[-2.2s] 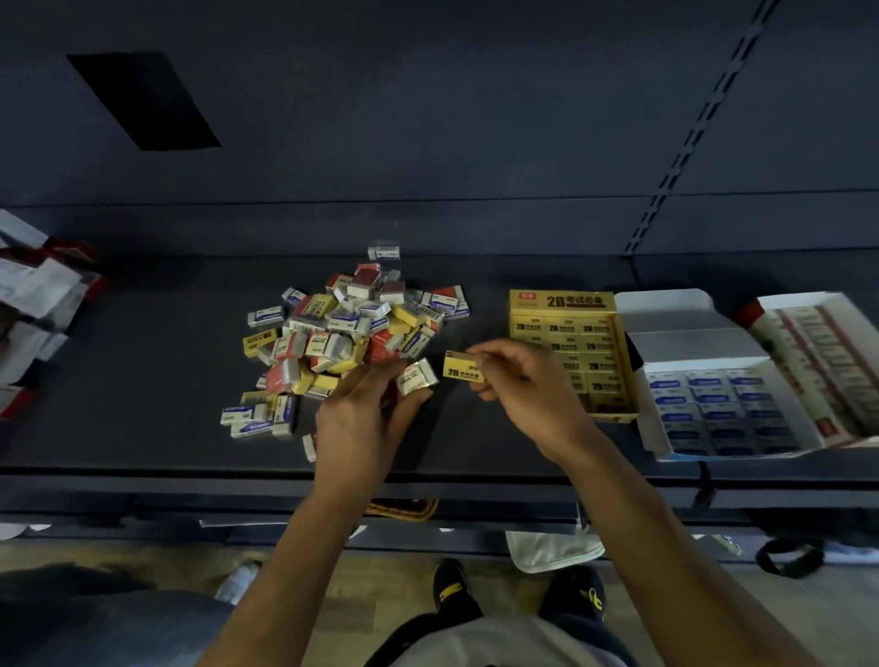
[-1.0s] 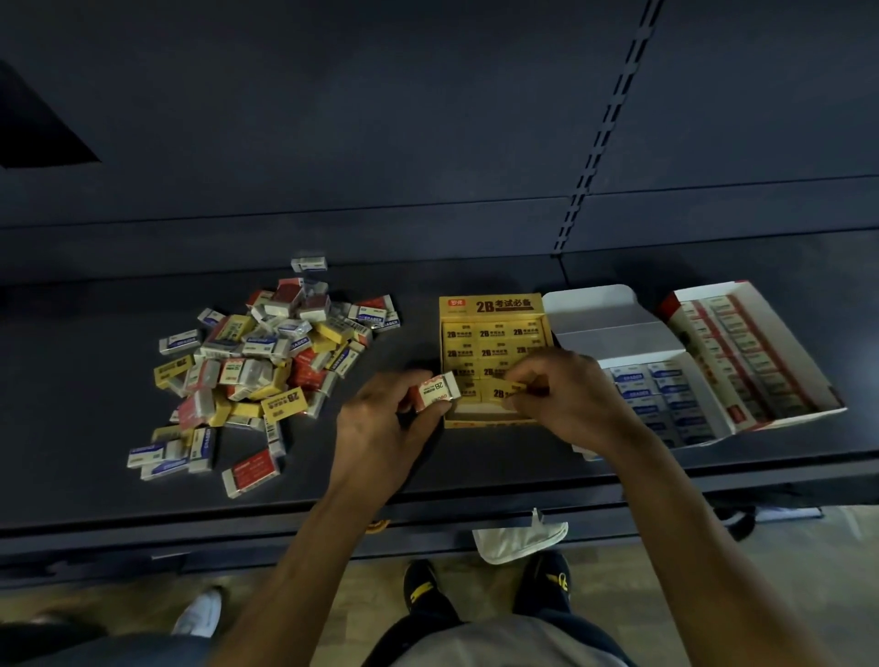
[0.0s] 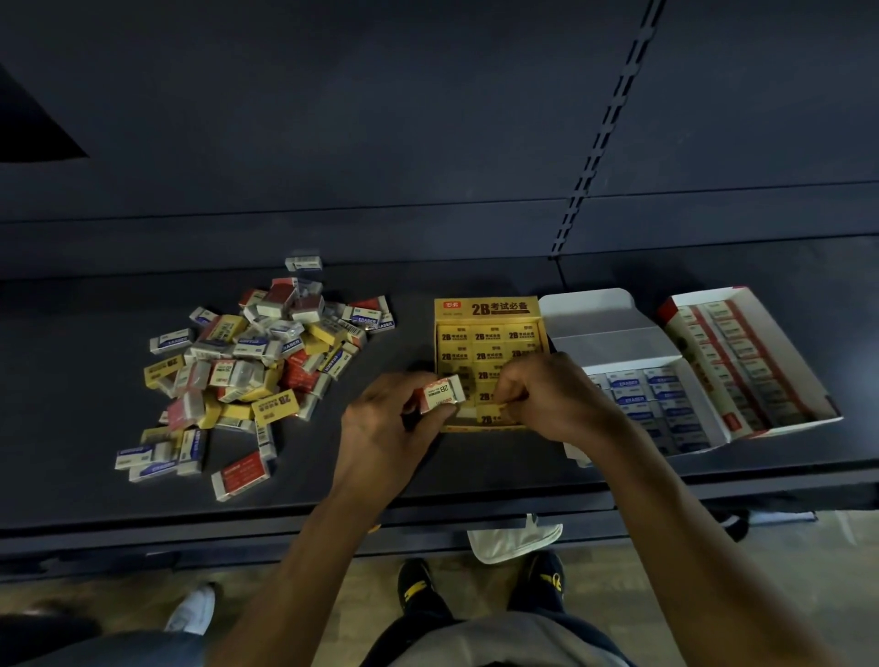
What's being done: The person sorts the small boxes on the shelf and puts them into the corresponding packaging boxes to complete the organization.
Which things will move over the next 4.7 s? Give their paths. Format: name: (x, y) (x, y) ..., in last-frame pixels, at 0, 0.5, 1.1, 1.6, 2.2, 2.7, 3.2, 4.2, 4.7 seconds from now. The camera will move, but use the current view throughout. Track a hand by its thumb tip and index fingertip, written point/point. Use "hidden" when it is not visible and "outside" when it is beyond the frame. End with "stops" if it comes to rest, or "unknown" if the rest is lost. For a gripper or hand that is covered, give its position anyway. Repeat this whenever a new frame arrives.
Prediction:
red and white eraser: (439, 395) (458, 382) (574, 372) (728, 340) (694, 319) hidden hidden hidden hidden
left hand: (449, 407)/(436, 378) (468, 396)/(455, 371) (580, 389)/(578, 366) (694, 396)/(684, 375) (754, 441)/(754, 426) (759, 431)/(760, 426) (651, 399)/(646, 366) (296, 444)/(282, 409) (266, 428)/(271, 396)
right hand: (501, 406)/(494, 396) (498, 397)/(490, 398) (577, 366)/(571, 359) (714, 337)/(705, 337) (718, 309)/(700, 307) (697, 311)/(687, 317) (646, 324)/(632, 316) (362, 401)/(346, 376) (330, 409)/(307, 379)

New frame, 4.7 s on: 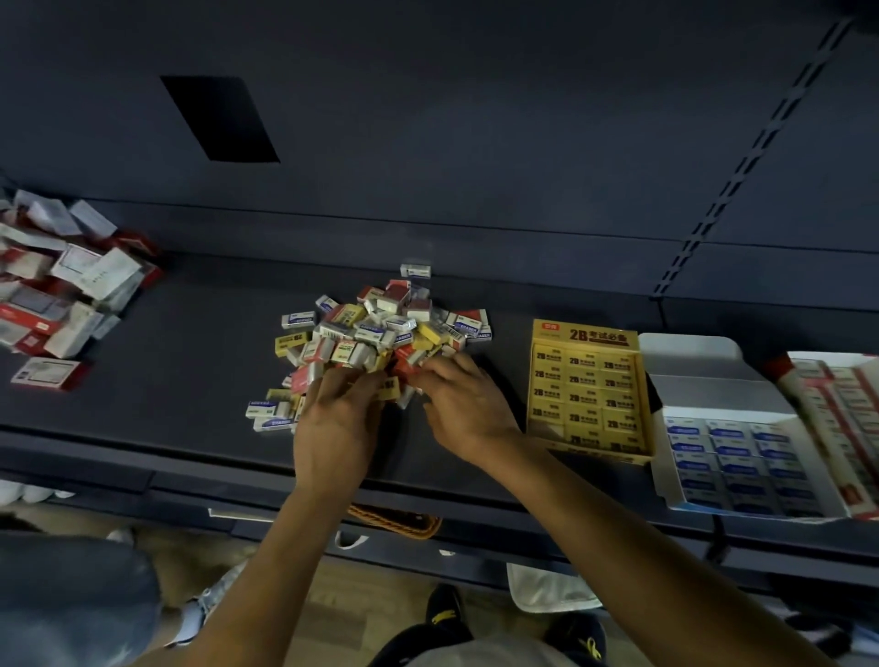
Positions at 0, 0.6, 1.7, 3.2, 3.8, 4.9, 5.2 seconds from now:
yellow 2B eraser: (385, 389) (401, 392) (579, 397) (770, 416) (735, 401) (625, 356) (570, 393)
red and white eraser: (409, 363) (445, 375) (613, 372) (852, 373) hidden (854, 371) (854, 371)
left hand: (369, 407)/(379, 379) (395, 409)/(387, 385) (572, 417)/(572, 384) (760, 431)/(757, 404) (732, 415)/(721, 391) (532, 406)/(545, 384) (507, 397)/(520, 380)
right hand: (426, 402)/(410, 371) (454, 387)/(450, 367) (607, 368)/(609, 336) (869, 376)/(853, 355) (822, 373)/(807, 369) (612, 367)/(604, 338) (559, 406)/(551, 381)

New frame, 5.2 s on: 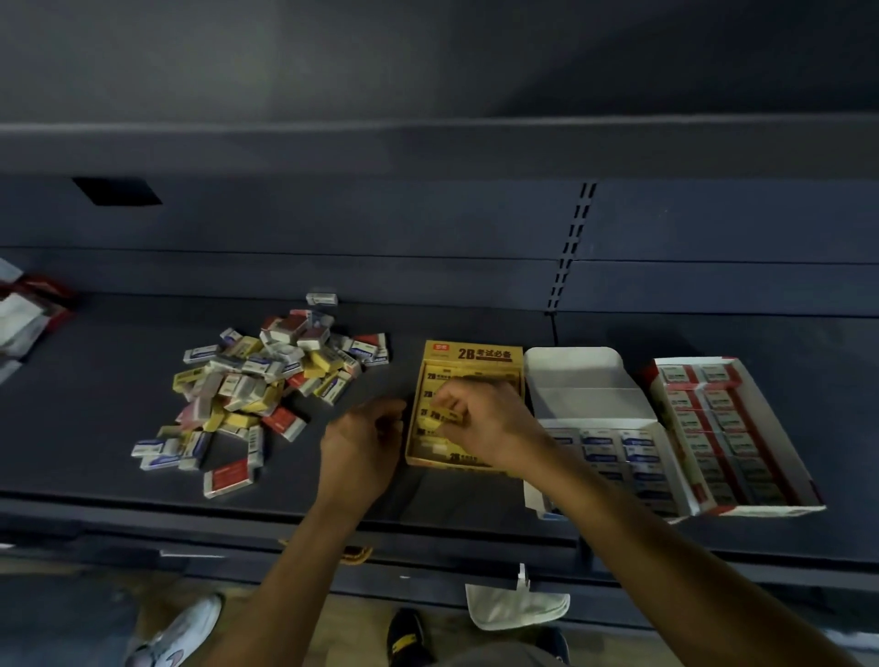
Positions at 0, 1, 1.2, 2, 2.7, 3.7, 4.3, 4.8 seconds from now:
yellow 2B eraser: (445, 411) (431, 448) stops
red and white eraser: (228, 477) (228, 477) (228, 477) (240, 451) (253, 426) (404, 419) (489, 397) (614, 401)
red and white eraser: (284, 422) (284, 422) (284, 422) (284, 422) (313, 405) (446, 399) (529, 400) (653, 409)
left hand: (390, 419)/(403, 401) (420, 430)/(416, 422) (420, 432)/(410, 423) (267, 478)/(257, 446) (268, 422)/(265, 417) (414, 438)/(415, 407) (493, 414)/(490, 389) (608, 411)/(602, 387)
right hand: (435, 425)/(430, 401) (433, 439)/(425, 440) (430, 437)/(423, 441) (300, 435)/(300, 421) (321, 393)/(312, 392) (420, 407)/(420, 381) (521, 407)/(512, 371) (652, 415)/(637, 396)

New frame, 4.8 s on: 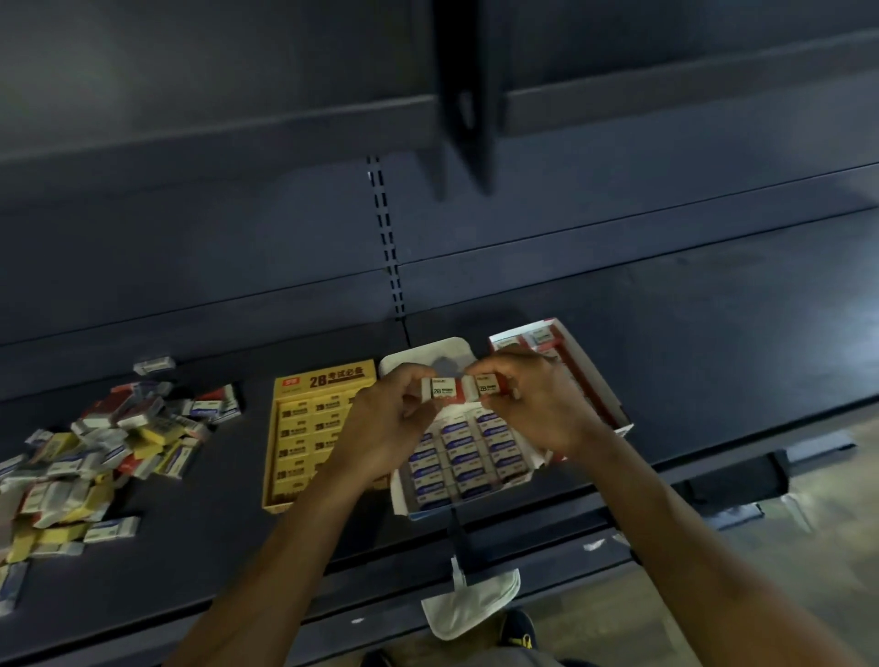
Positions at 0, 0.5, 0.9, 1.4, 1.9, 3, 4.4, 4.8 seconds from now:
red and white eraser: (441, 389) (521, 353) (523, 356) (524, 358) hidden (520, 361) stops
red and white eraser: (483, 385) (557, 351) stops
blue and white eraser: hidden hidden hidden hidden hidden hidden (258, 425) (355, 408)
blue and white eraser: (205, 408) (205, 408) (205, 408) (205, 408) (205, 408) (204, 411) (300, 402) (394, 386)
left hand: (446, 398)/(440, 378) (520, 362)/(509, 341) (521, 365)/(510, 349) (520, 359)/(517, 343) (458, 380)/(451, 354) (173, 462)/(155, 471) (260, 427)/(263, 422) (356, 412)/(356, 407)
right hand: (481, 391)/(465, 378) (557, 359)/(540, 342) (558, 357)/(543, 343) (553, 351)/(544, 341) (467, 385)/(455, 372) (216, 408)/(206, 392) (304, 404)/(294, 387) (390, 389)/(385, 373)

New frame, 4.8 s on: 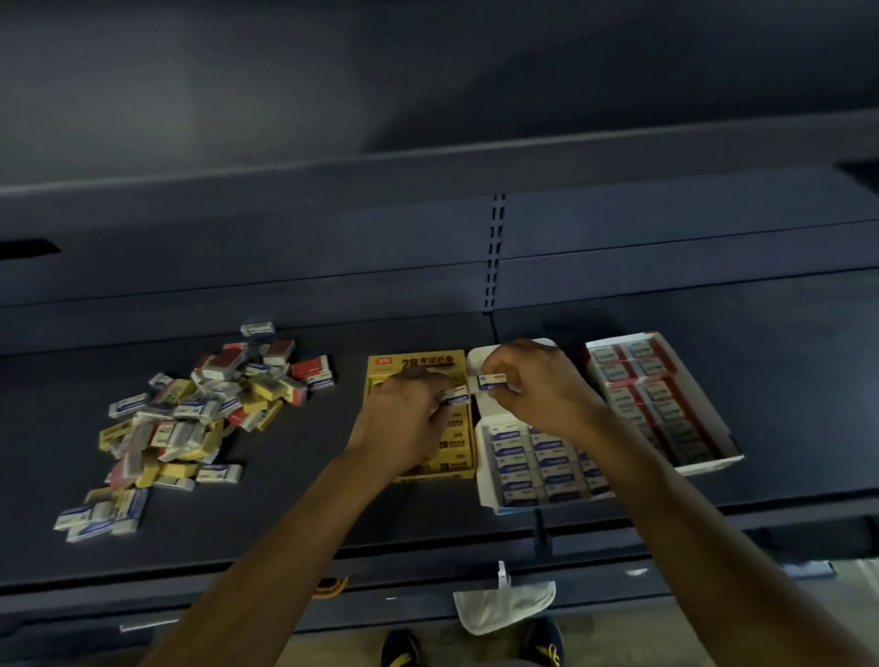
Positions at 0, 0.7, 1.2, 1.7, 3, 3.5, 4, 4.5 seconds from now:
blue and white eraser: (455, 396) (513, 425) (511, 424) (497, 420) (497, 430) (497, 430) (497, 430) hidden
blue and white eraser: (493, 380) (555, 417) (548, 419) (527, 415) (528, 425) (528, 425) (528, 425) hidden
blue and white eraser: hidden hidden hidden hidden hidden hidden (270, 394) (397, 394)
blue and white eraser: hidden hidden hidden hidden (219, 388) (237, 387) (314, 384) (437, 389)
left hand: (453, 400)/(452, 395) (518, 433)/(507, 417) (508, 425)/(506, 417) (488, 420)/(480, 430) (207, 423)/(193, 400) (198, 417)/(205, 397) (260, 411)/(264, 384) (384, 411)/(389, 386)
right hand: (488, 382)/(482, 365) (552, 420)/(549, 406) (546, 427)/(541, 418) (515, 410)/(510, 403) (234, 375)/(221, 371) (234, 391)/(223, 377) (316, 390)/(298, 370) (428, 395)/(424, 374)

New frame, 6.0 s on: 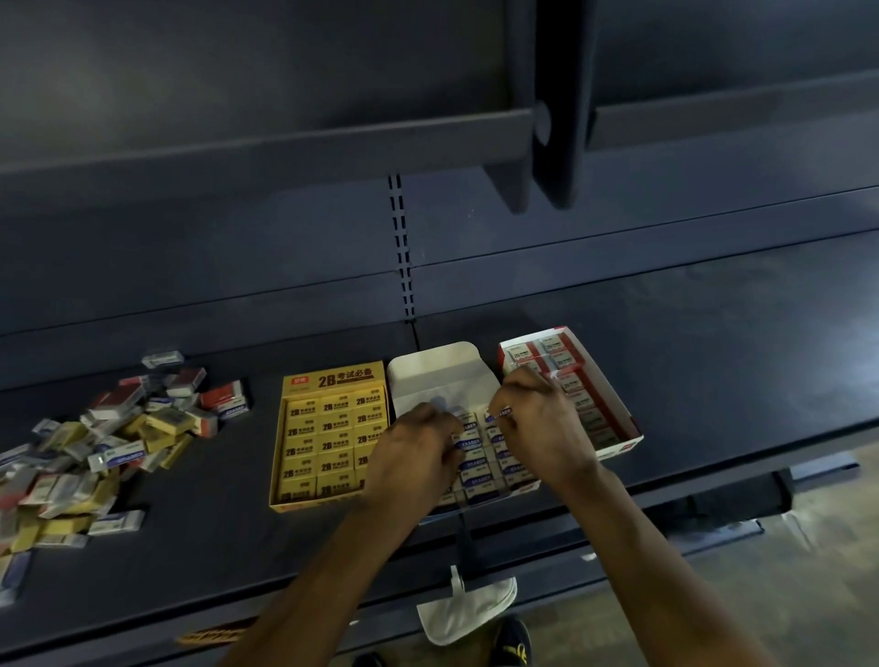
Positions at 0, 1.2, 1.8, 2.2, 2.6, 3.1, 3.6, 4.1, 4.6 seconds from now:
blue and white eraser: (460, 424) (479, 430) (471, 429) (465, 428) stops
yellow 2B eraser: (169, 421) (169, 421) (169, 421) (169, 421) (169, 421) (169, 421) (168, 421) (179, 432) (202, 428)
blue and white eraser: (121, 455) (121, 455) (121, 455) (121, 455) (121, 455) (121, 455) (121, 455) (120, 451) (140, 450)
left hand: (467, 438)/(468, 412) (473, 464)/(482, 434) (489, 430)/(485, 421) (404, 433)/(406, 413) (302, 477)/(306, 445) (175, 484)/(173, 455) (94, 493)/(97, 457) (108, 476)/(105, 457) (132, 477)/(126, 446)
right hand: (502, 419)/(499, 414) (501, 412)/(492, 411) (515, 400)/(492, 393) (427, 432)/(414, 421) (331, 461)/(313, 448) (226, 480)/(215, 467) (155, 428)/(174, 415) (161, 432)/(161, 422) (197, 438)/(180, 411)

